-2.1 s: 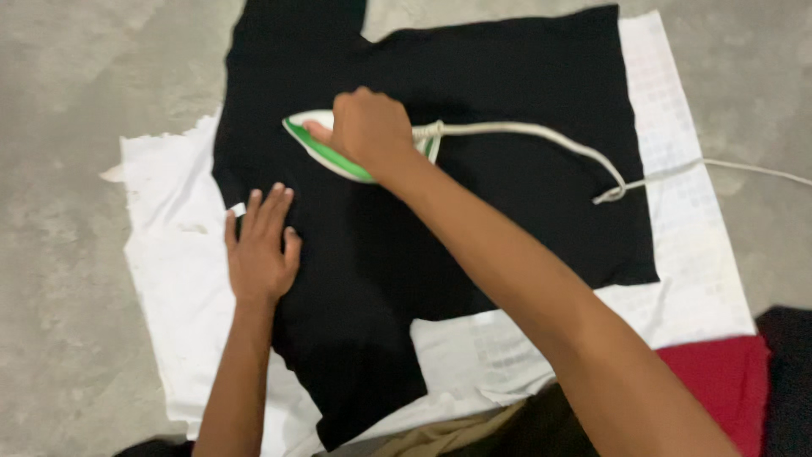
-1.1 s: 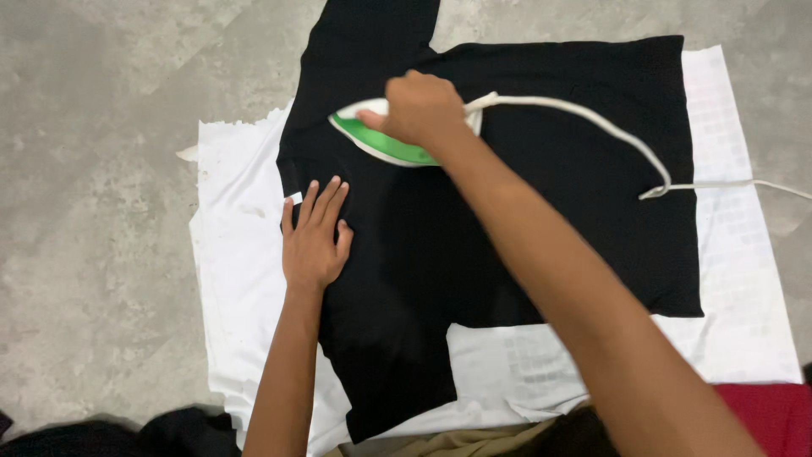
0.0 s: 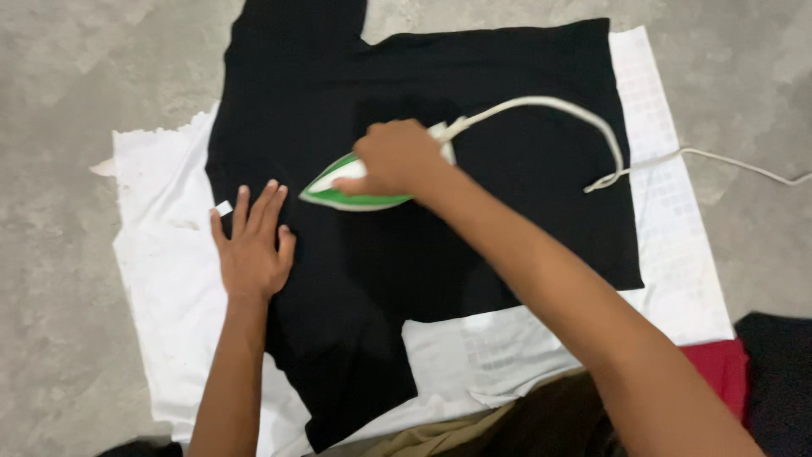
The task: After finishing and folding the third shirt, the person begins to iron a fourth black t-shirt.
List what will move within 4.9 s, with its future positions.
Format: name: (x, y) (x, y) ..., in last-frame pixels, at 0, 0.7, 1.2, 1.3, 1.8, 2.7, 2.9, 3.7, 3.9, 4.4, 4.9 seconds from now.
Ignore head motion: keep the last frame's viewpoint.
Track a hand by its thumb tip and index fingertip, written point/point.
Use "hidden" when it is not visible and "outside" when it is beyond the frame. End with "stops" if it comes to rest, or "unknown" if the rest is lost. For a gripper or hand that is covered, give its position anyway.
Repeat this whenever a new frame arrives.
green and white iron: (377, 175) (501, 172) (346, 131) (406, 114) (531, 116) (534, 174) (547, 172) (534, 200) (578, 209) (411, 202) (427, 243)
left hand: (284, 229)/(283, 188) (282, 226)/(279, 187) (281, 229)/(277, 188) (279, 229)/(276, 189) (282, 230)/(278, 188) (279, 231)/(278, 191) (279, 232)/(277, 190) (280, 236)/(274, 193) (270, 243)/(251, 205) (273, 244)/(266, 203) (276, 244)/(269, 203)
right hand: (341, 182)/(378, 165) (479, 170)/(518, 165) (306, 107)/(355, 102) (375, 85)/(421, 86) (505, 102)/(545, 109) (506, 166)/(545, 166) (530, 163)/(561, 162) (509, 192)/(546, 195) (551, 202)/(589, 206) (382, 199)/(426, 190) (409, 257)/(441, 235)

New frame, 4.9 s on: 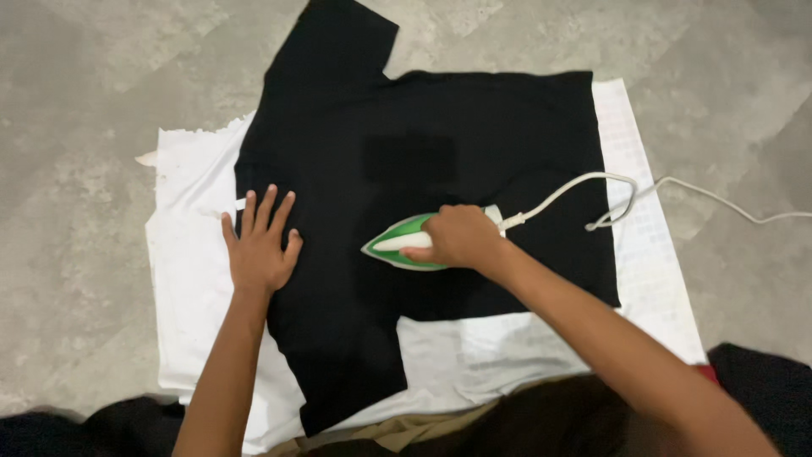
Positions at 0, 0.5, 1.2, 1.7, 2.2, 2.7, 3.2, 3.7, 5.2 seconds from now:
green and white iron: (429, 241) (520, 252) (297, 163) (309, 166) (330, 222) (318, 242) (297, 248) (319, 240) (303, 197)
left hand: (293, 231)/(291, 195) (283, 233)/(251, 197) (276, 229)/(251, 202) (274, 227)/(242, 201) (266, 279)/(243, 243) (264, 290)/(256, 257) (267, 288)/(259, 265) (262, 293)/(260, 271) (266, 237)/(252, 205)
right hand: (412, 251)/(441, 237) (500, 257)/(530, 248) (268, 155)/(301, 140) (277, 159)/(315, 145) (294, 213)/(335, 204) (287, 239)/(330, 225) (266, 247)/(308, 226) (286, 234)/(327, 216) (270, 188)/(308, 176)

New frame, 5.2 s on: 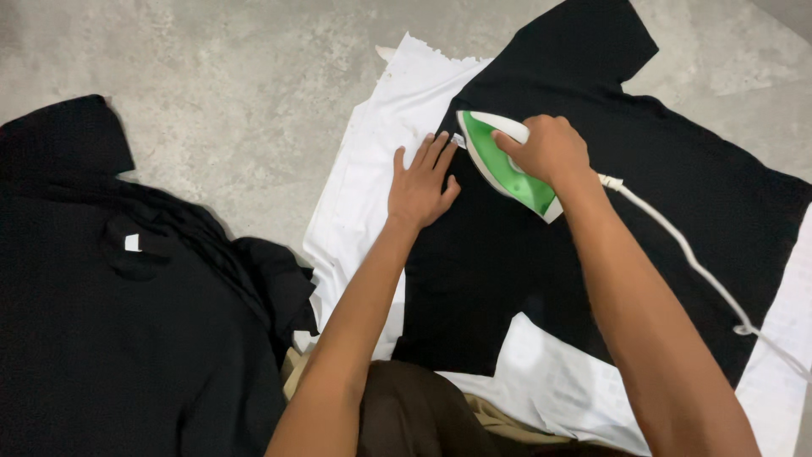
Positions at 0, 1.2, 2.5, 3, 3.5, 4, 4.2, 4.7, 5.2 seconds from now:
green and white iron: (510, 161) (496, 157) (501, 157) (509, 178) (651, 254) (636, 192) (663, 211) (666, 203) (654, 212)
left hand: (453, 177)/(454, 143) (433, 168)/(436, 159) (435, 168)/(438, 163) (439, 170)/(442, 165) (455, 171)/(455, 153) (472, 184)/(461, 150) stops
right hand: (494, 137)/(522, 146) (473, 137)/(505, 139) (479, 131)/(512, 135) (488, 159)/(511, 158) (637, 234)/(658, 249) (630, 158)/(649, 186) (656, 178)/(669, 206) (659, 168)/(677, 195) (640, 189)/(657, 206)

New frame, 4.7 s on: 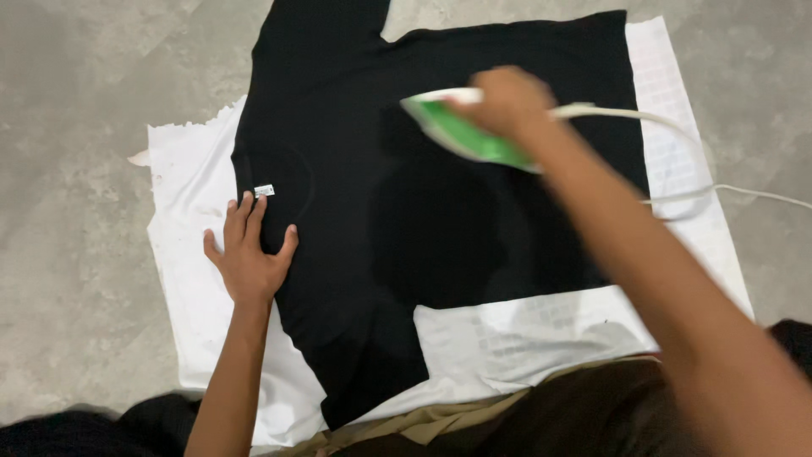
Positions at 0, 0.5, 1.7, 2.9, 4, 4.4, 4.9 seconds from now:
green and white iron: (473, 127) (467, 143) (380, 223) (364, 134) (405, 186) (528, 211) (484, 231)
left hand: (290, 230)/(261, 201) (291, 229)/(263, 199) (262, 229)/(261, 196) stops
right hand: (440, 103)/(482, 111) (437, 133)/(471, 132) (352, 232)/(390, 214) (314, 121)/(347, 113) (381, 194)/(413, 175) (504, 220)/(540, 214) (458, 252)/(493, 239)

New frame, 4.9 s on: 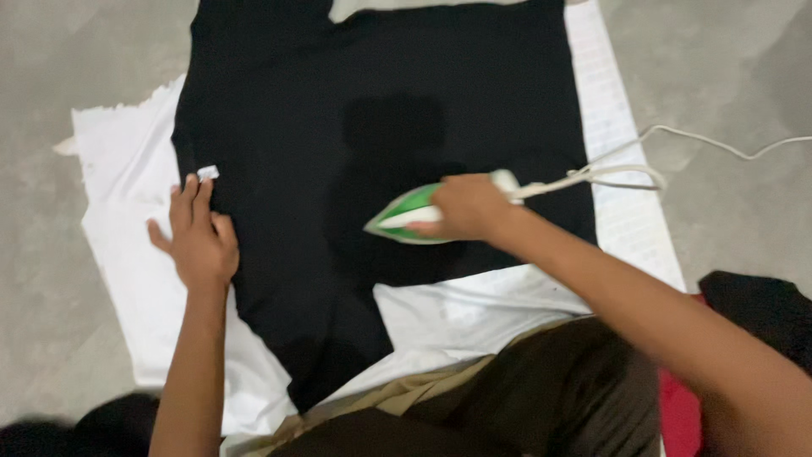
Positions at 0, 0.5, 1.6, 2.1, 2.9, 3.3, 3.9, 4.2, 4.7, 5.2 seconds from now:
green and white iron: (438, 211) (416, 236) (755, 61) (677, 70) hidden hidden hidden hidden hidden hidden
black t-shirt: (374, 152) (374, 152) (374, 152) (389, 163) (376, 153) (381, 158) (408, 193) (240, 357) outside outside
left hand: (216, 220)/(210, 184) (225, 212)/(214, 179) (217, 206)/(210, 173) (217, 216)/(183, 184) (215, 225)/(192, 215) (223, 232)/(213, 222) (130, 264)/(137, 260) outside outside outside
right hand: (413, 233)/(448, 218) (380, 267)/(421, 249) (740, 104)/(722, 91) (657, 108)/(659, 116) (181, 120)/(169, 118) (228, 94)/(229, 87) (374, 263)/(383, 252) outside/(293, 447) outside outside

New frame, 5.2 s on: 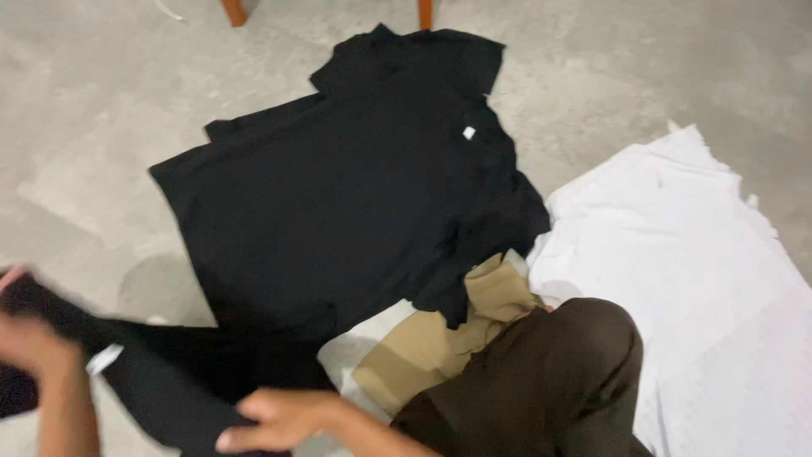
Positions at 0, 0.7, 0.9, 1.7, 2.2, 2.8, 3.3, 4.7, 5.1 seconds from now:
black t-shirt: (190, 381) (344, 186) (349, 183) (367, 197) (371, 203) stops
left hand: (54, 258)/(49, 238) (421, 95)/(418, 65) (407, 82)/(411, 60) (302, 248)/(289, 235) (320, 246)/(304, 231) (320, 246)/(323, 255) (314, 263)/(307, 257) (321, 280)/(324, 278) (284, 251)/(275, 264)
right hand: (229, 434)/(253, 429) (486, 221)/(498, 218) (485, 229)/(494, 219) (454, 244)/(481, 247) (474, 249)/(494, 231) (319, 275)/(328, 275) (330, 286)/(351, 287) (337, 279)/(332, 287) (340, 289)/(374, 285)

